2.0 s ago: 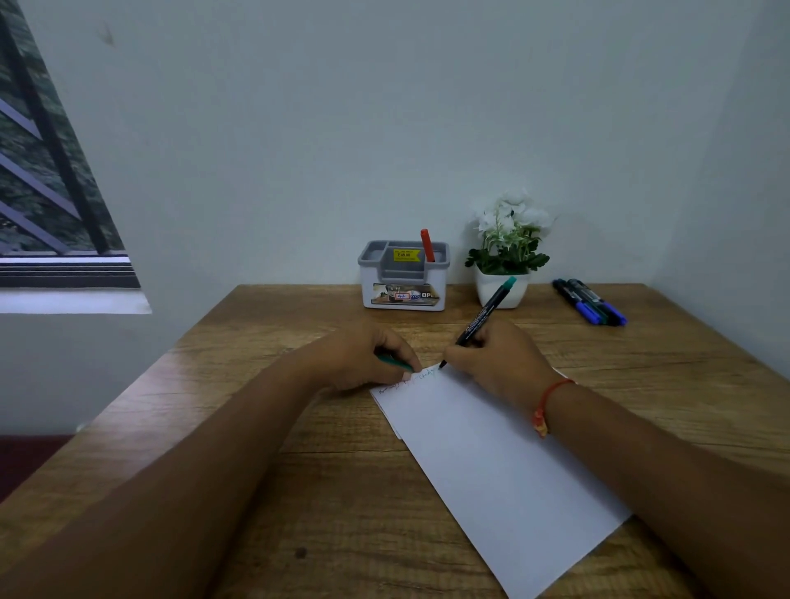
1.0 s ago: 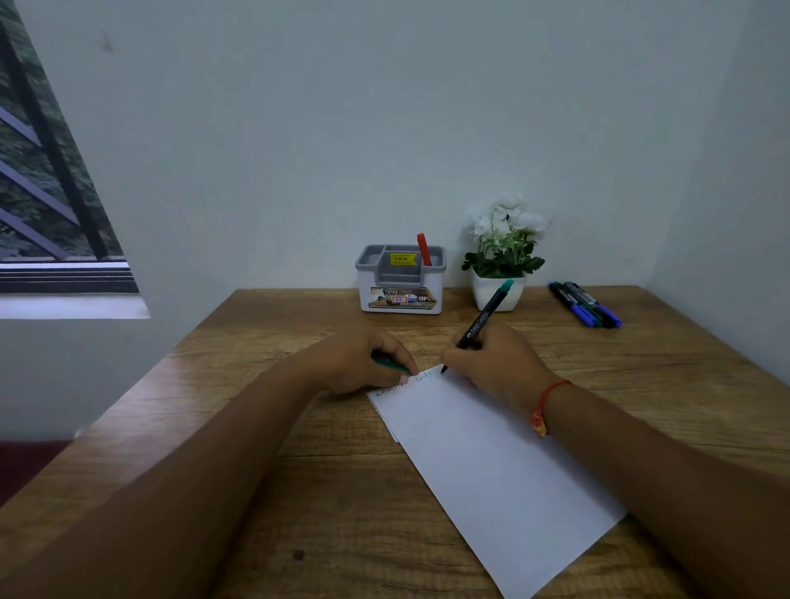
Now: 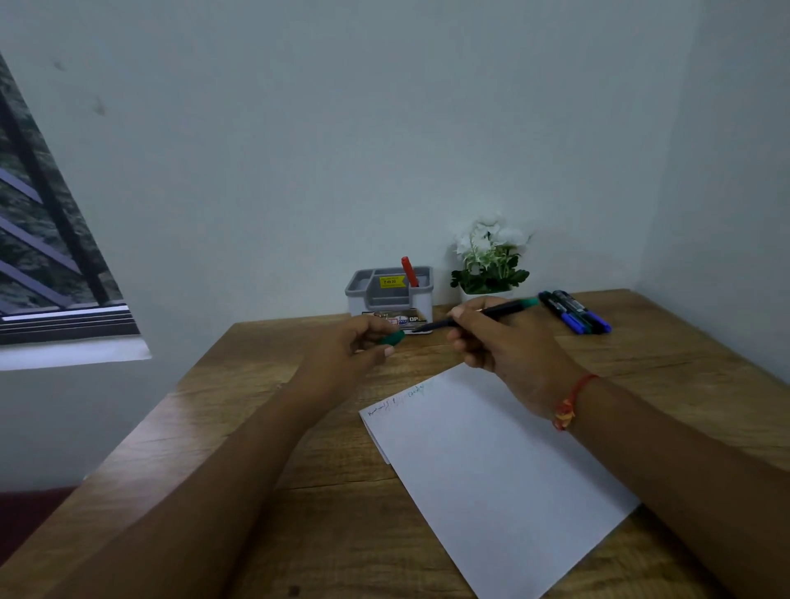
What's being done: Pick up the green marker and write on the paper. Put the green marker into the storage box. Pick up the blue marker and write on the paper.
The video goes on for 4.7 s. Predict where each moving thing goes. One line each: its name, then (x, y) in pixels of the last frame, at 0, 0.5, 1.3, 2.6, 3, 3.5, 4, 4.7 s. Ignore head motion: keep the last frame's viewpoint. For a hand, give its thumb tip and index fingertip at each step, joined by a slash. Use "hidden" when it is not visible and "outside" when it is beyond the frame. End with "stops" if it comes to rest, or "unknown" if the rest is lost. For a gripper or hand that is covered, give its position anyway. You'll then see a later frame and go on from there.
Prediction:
green marker with black barrel: (475, 315) (470, 320) (457, 329) (354, 285) stops
blue marker with black barrel: (564, 314) (564, 314) (564, 314) (564, 314) (564, 314) (558, 315) (552, 316) (528, 300)
green marker cap: (391, 338) (395, 341) (418, 340) (342, 267) (350, 276) stops
blue marker cap: (574, 322) (574, 322) (574, 322) (574, 322) (574, 322) (565, 324) (557, 325) (540, 276)
left hand: (391, 349)/(398, 330) (397, 351)/(403, 332) (413, 351)/(417, 333) (346, 270)/(329, 252) (360, 288)/(330, 263) (405, 361)/(397, 334) (406, 361)/(402, 341) (408, 352)/(402, 332)
right hand: (455, 311)/(448, 319) (453, 314)/(446, 322) (434, 325)/(441, 343) (429, 347)/(437, 351) (433, 340)/(445, 344) (580, 316)/(573, 307) (569, 325)/(569, 330) (543, 270)/(547, 253)

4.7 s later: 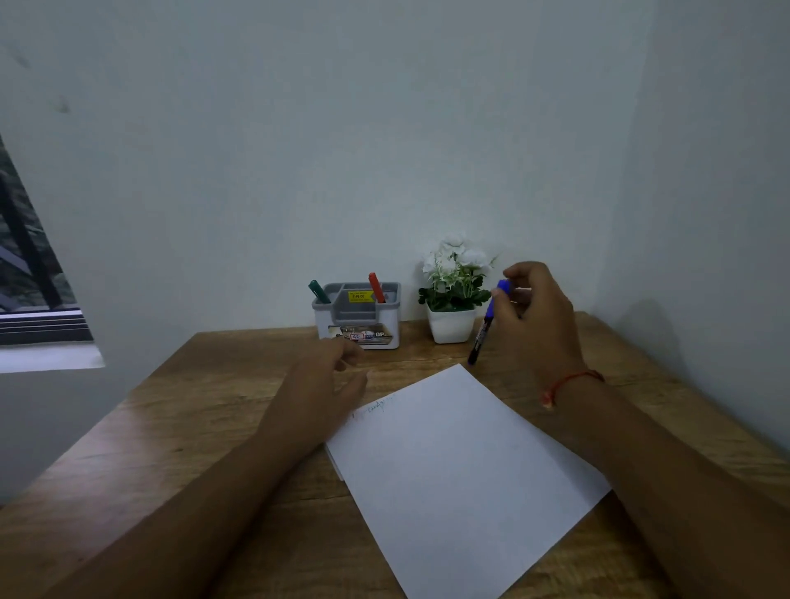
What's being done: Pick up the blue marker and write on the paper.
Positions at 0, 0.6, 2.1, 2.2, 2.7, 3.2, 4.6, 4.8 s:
blue marker with black barrel: (488, 320) (413, 346) (404, 321) (444, 322) (435, 362) stops
blue marker cap: (499, 298) (399, 335) (344, 360) (341, 347) (365, 402) stops
left hand: (369, 368)/(364, 347) (371, 343)/(375, 334) (332, 345)/(338, 334) (342, 348)/(349, 334) (382, 408)/(387, 389) stops
right hand: (500, 292)/(505, 276) (406, 337)/(396, 332) (414, 350)/(406, 350) (416, 342)/(408, 353) (406, 384)/(406, 392) (410, 389)/(411, 402) (411, 386)/(414, 395) (412, 387)/(416, 397)

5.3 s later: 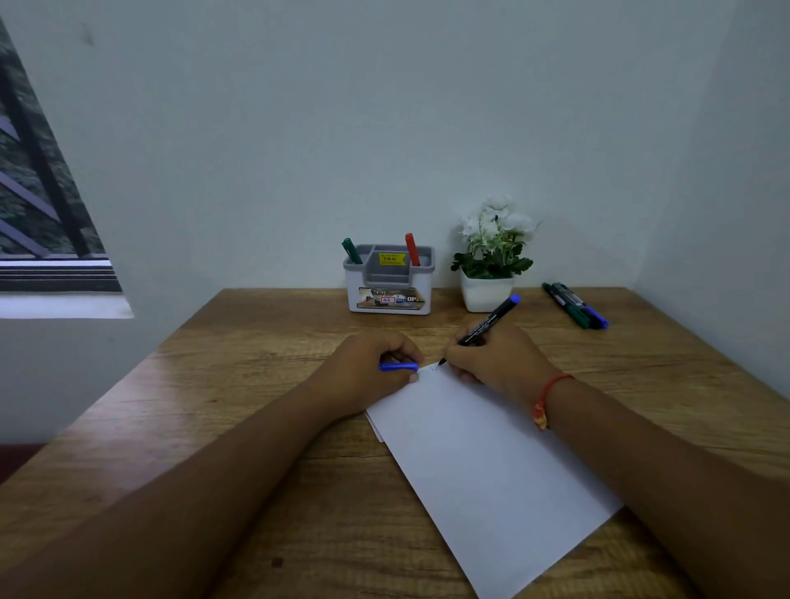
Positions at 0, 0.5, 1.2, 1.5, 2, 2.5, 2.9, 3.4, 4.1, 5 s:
blue marker with black barrel: (481, 329) (483, 325) (496, 325) (485, 324) (482, 320) (486, 321) (487, 320) (484, 315) (497, 306) (459, 318)
blue marker cap: (399, 367) (399, 366) (399, 367) (399, 366) (399, 366) (399, 367) (399, 367) (400, 366) (393, 313) (395, 319)
left hand: (415, 374)/(424, 359) (415, 374)/(425, 360) (418, 374)/(425, 360) (417, 375)/(425, 359) (417, 375)/(424, 359) (416, 375)/(426, 360) (415, 374)/(425, 360) (416, 374)/(424, 360) (399, 320)/(404, 300) (383, 305)/(388, 310)
right hand: (452, 350)/(456, 362) (452, 351)/(458, 365) (463, 343)/(470, 352) (453, 348)/(460, 358) (453, 348)/(462, 358) (453, 348)/(459, 354) (455, 347)/(460, 352) (457, 344)/(463, 350) (465, 302)/(448, 314) (446, 312)/(429, 311)

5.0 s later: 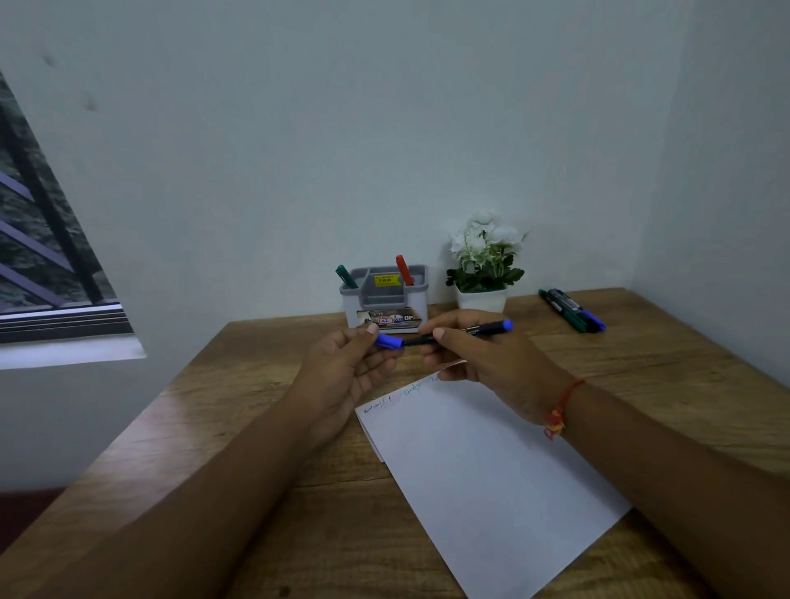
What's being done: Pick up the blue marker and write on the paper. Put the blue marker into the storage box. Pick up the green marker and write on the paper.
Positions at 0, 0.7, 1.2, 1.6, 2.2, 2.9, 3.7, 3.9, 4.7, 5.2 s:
blue marker with black barrel: (451, 335) (455, 329) (440, 322) (329, 243) (358, 280) (350, 284) stops
green marker with black barrel: (563, 311) (563, 311) (563, 311) (563, 311) (563, 311) (557, 318) (550, 327) (536, 309) (457, 324) (454, 324)
blue marker cap: (389, 341) (417, 340) (402, 328) (308, 239) (357, 273) (340, 272) stops
green marker cap: (575, 321) (575, 321) (575, 321) (575, 321) (575, 321) hidden hidden (554, 299) (428, 315) (420, 319)
left hand: (376, 328)/(383, 333) (400, 347)/(401, 340) (389, 336)/(385, 326) (305, 243)/(298, 230) (351, 262)/(349, 252) (410, 356)/(413, 344) (418, 361)/(415, 348) (414, 356)/(413, 344) (420, 316)/(423, 303) (400, 311)/(410, 311)
right hand: (437, 330)/(421, 331) (443, 309)/(445, 335) (440, 303)/(426, 327) (447, 318)/(453, 334) (439, 337)/(450, 347) (560, 323)/(562, 313) (569, 326)/(565, 309) (550, 301)/(552, 296) (431, 317)/(446, 338) (442, 320)/(436, 329)

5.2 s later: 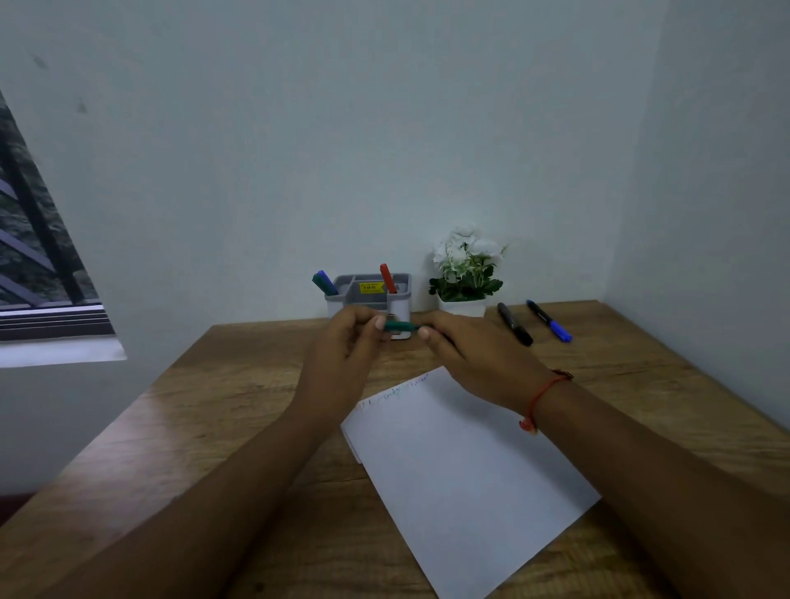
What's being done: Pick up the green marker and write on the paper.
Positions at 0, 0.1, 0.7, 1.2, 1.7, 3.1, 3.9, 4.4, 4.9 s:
green marker with black barrel: (432, 331) (462, 332) (433, 318) (466, 316) (469, 339) (466, 338) (472, 340) stops
green marker cap: (399, 326) (385, 323) (372, 368) (374, 371) hidden hidden hidden hidden hidden
left hand: (380, 318)/(390, 318) (368, 318)/(372, 314) (365, 372)/(362, 364) (370, 354)/(366, 339) (415, 399)/(423, 382) (414, 397)/(428, 377) stops
right hand: (420, 327)/(415, 335) (440, 325)/(432, 323) (446, 334)/(441, 327) (437, 326)/(431, 346) (442, 361)/(444, 373) (441, 364)/(446, 376) (441, 364)/(450, 371) (438, 368)/(446, 372) (443, 364)/(452, 368)

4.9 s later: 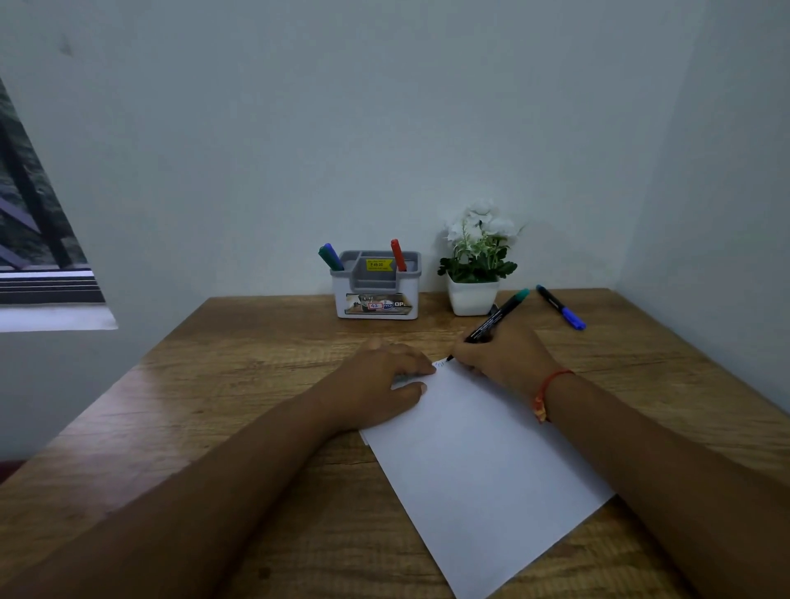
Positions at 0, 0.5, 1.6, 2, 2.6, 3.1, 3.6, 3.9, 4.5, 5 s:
green marker with black barrel: (489, 322) (489, 320) (493, 324) (495, 323) (482, 308) (488, 309) (490, 308) (491, 307) (504, 305) (476, 313)
left hand: (424, 380)/(439, 360) (424, 380)/(439, 360) (425, 380)/(438, 361) (424, 379)/(439, 361) (425, 379)/(438, 361) (425, 380)/(438, 363) (425, 382)/(438, 364) (425, 382)/(438, 363) (374, 334)/(367, 314) (382, 341)/(386, 327)
right hand: (454, 346)/(463, 352) (453, 346)/(463, 353) (463, 343)/(467, 349) (464, 339)/(469, 348) (463, 335)/(476, 348) (462, 336)/(474, 348) (467, 332)/(474, 344) (467, 335)/(472, 342) (469, 308)/(468, 313) (457, 303)/(456, 314)

